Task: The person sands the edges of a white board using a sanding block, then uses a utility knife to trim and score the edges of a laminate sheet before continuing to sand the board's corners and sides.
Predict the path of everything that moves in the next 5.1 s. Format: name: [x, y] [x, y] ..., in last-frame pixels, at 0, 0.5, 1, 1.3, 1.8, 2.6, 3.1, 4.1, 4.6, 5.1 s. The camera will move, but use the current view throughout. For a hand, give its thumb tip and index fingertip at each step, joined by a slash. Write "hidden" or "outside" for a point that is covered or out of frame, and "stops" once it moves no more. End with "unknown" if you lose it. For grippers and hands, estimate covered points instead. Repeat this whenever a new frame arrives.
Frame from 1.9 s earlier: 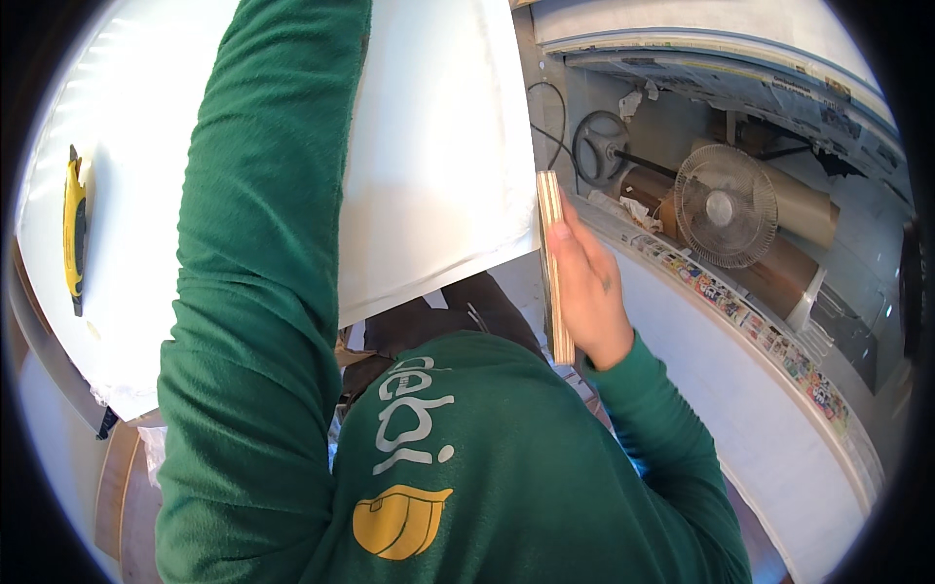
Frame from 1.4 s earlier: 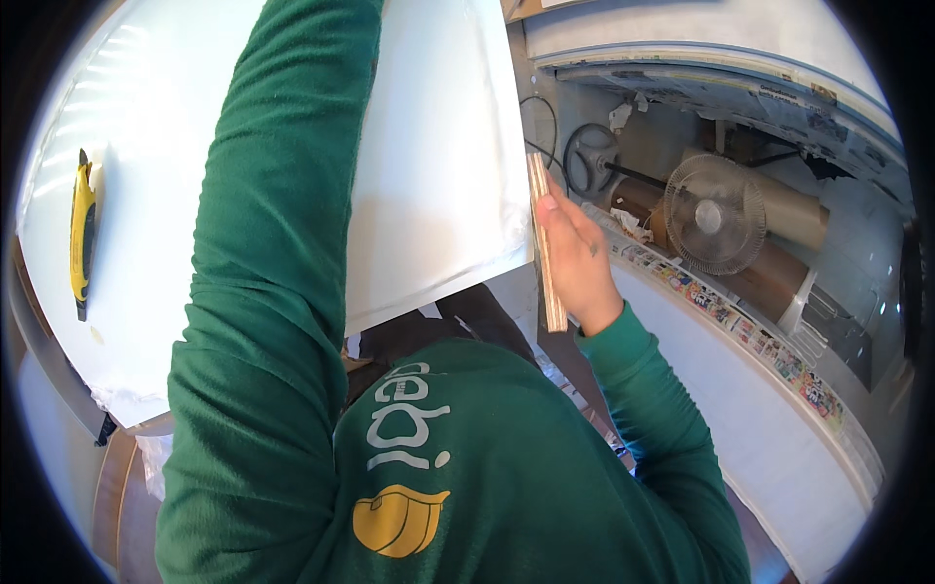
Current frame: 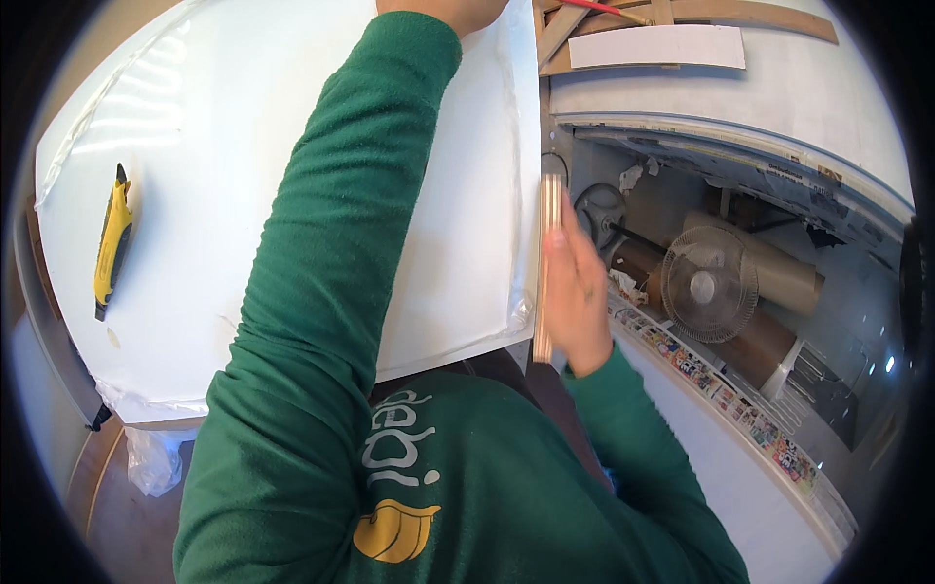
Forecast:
plywood sanding block with dark sandpaper: [548, 269] [558, 113] [565, 30] [555, 41] [560, 8] outside [546, 80] [541, 177] [570, 341] [528, 391]
left hand: outside outside outside outside outside outside outside outside outside [495, 315]/[528, 301]
right hand: [559, 213]/[560, 183] [562, 71]/[558, 57] outside [552, 0]/outside outside outside [558, 60]/[553, 36] [550, 169]/[555, 128] [577, 330]/[584, 298] [533, 373]/[536, 365]

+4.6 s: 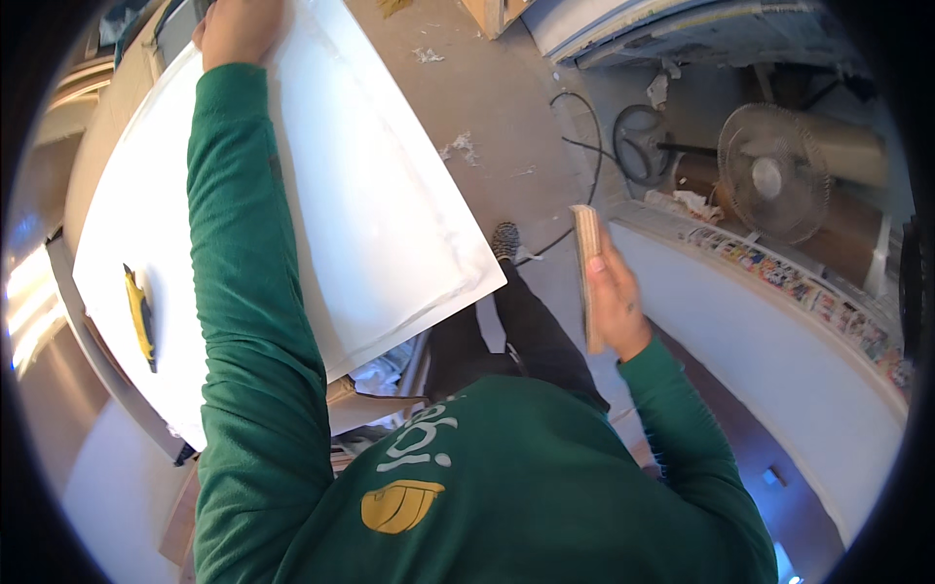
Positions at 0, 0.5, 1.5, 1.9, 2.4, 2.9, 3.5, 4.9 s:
plywood sanding block with dark sandpaper: [590, 279] [606, 346] [604, 338] [608, 338] [609, 331] [611, 326] [608, 314] [536, 277]
left hand: outside [431, 276]/[457, 246] [369, 126]/[379, 90] outside [326, 35]/[335, 16] [441, 247]/[477, 231] [471, 287]/[483, 271] outside
right hand: [591, 262]/[593, 222] [605, 325]/[608, 315] [603, 319]/[605, 314] [608, 319]/[609, 314] [608, 311]/[609, 304] [611, 307]/[613, 300] [610, 288]/[599, 271] [527, 310]/[534, 234]

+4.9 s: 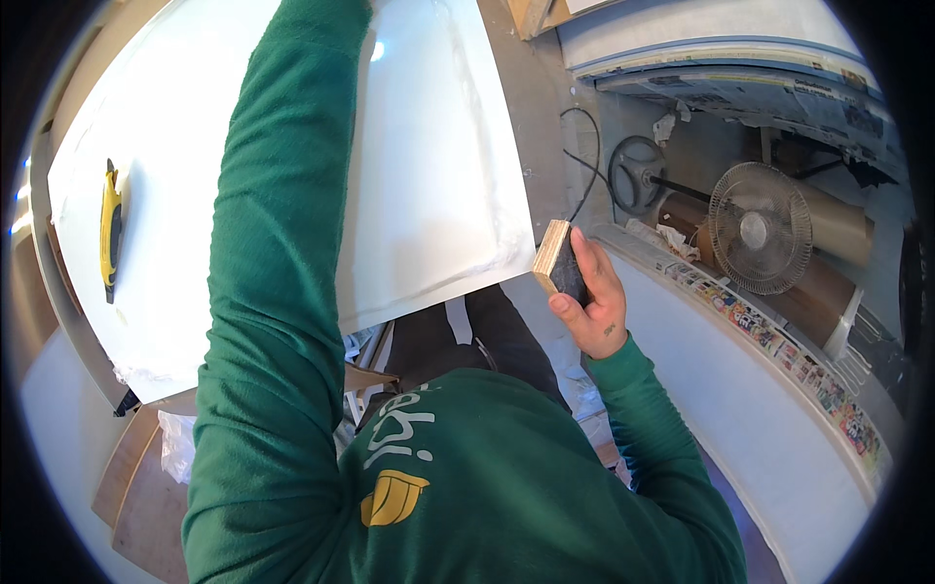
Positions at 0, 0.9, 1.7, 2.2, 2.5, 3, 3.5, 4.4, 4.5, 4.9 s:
plywood sanding block with dark sandpaper: [562, 269] [536, 173] [531, 176] [498, 57] outside outside [494, 57] outside outside outside
right hand: [545, 300]/[571, 227] [523, 230]/[539, 144] [520, 215]/[535, 129] [491, 96]/[491, 13] outside outside [486, 84]/[489, 1] [458, 12]/outside [461, 9]/outside outside

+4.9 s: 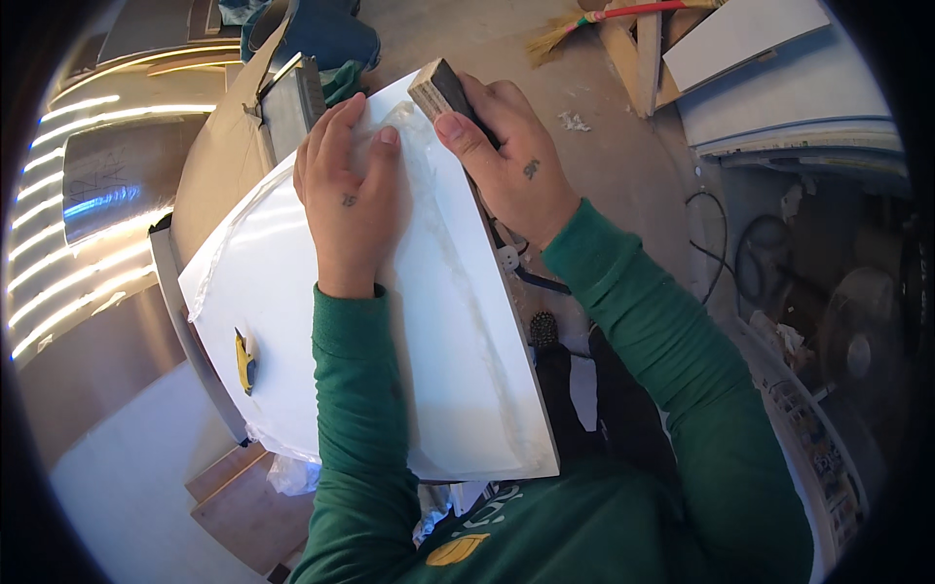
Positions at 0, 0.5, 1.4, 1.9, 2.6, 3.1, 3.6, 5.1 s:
plywood sanding block with dark sandpaper: [451, 107] [428, 66] [522, 156] [488, 12] [711, 384] [683, 361] [511, 219] [570, 416]
left hand: [384, 134]/[361, 103] [385, 140]/[363, 106] [377, 141]/[367, 104] [396, 133]/[375, 100] [475, 156]/[459, 94] [560, 478]/[570, 442] [383, 371]/[353, 354] unknown
right hand: [452, 157]/[458, 113] [422, 102]/[434, 87] [509, 202]/[523, 111] [464, 30]/[481, 14] [701, 367]/[704, 353] [679, 344]/[662, 312] [520, 274]/[504, 162] [580, 440]/[558, 404]

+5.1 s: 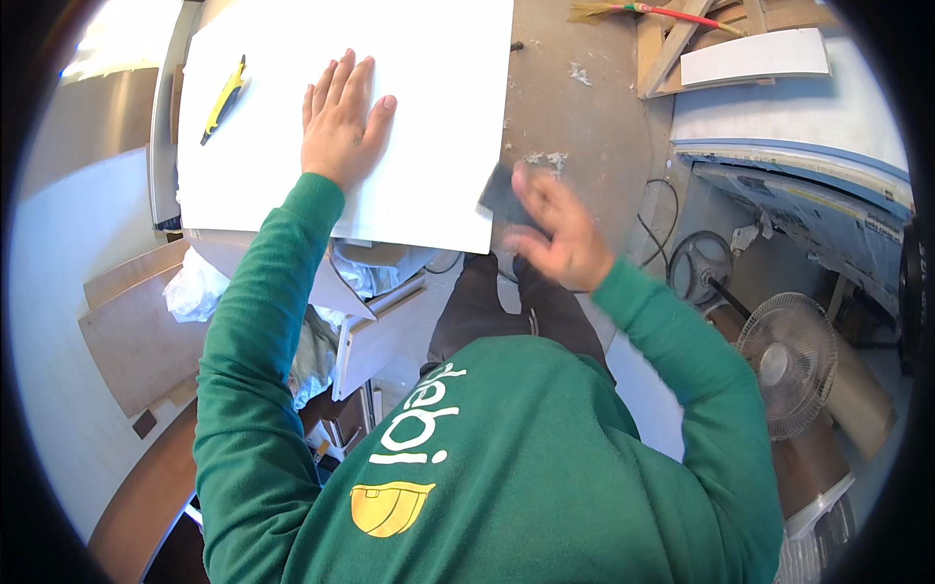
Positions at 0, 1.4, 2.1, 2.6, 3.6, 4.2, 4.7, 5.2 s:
plywood sanding block with dark sandpaper: [514, 204] [510, 42] [511, 168] [493, 269] [507, 39] [499, 117] [497, 71] [618, 233]
right hand: [513, 244]/[510, 178] [506, 87]/[522, 28] [507, 209]/[511, 135] [491, 297]/[500, 227] [494, 77]/[516, 24] [488, 141]/[509, 78] [488, 111]/[510, 54] [610, 247]/[626, 213]

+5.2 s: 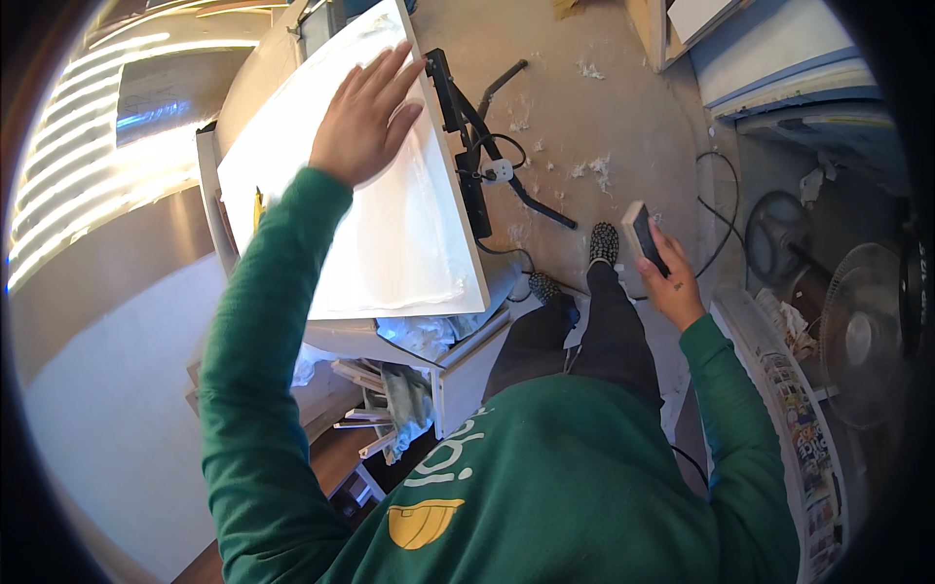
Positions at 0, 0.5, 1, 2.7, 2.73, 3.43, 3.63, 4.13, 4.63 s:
plywood sanding block with dark sandpaper: [646, 244] [662, 297] [642, 303] [447, 60] [457, 86] [435, 58] [477, 218] [498, 286] [472, 217]
left hand: [412, 111]/[419, 70] [463, 256]/[476, 225] [512, 269]/[487, 205] [532, 348]/[503, 323] [528, 348]/[503, 327] [499, 295]/[518, 283] [481, 305]/[513, 283] [451, 328]/[507, 287] [497, 308]/[475, 281]
right hand: [641, 261]/[650, 219] [655, 299]/[676, 264] [633, 308]/[661, 266] [479, 81]/[432, 52] [488, 104]/[438, 77] [470, 106]/[428, 69] [514, 236]/[465, 208] [530, 279]/[475, 269] [495, 213]/[446, 182]

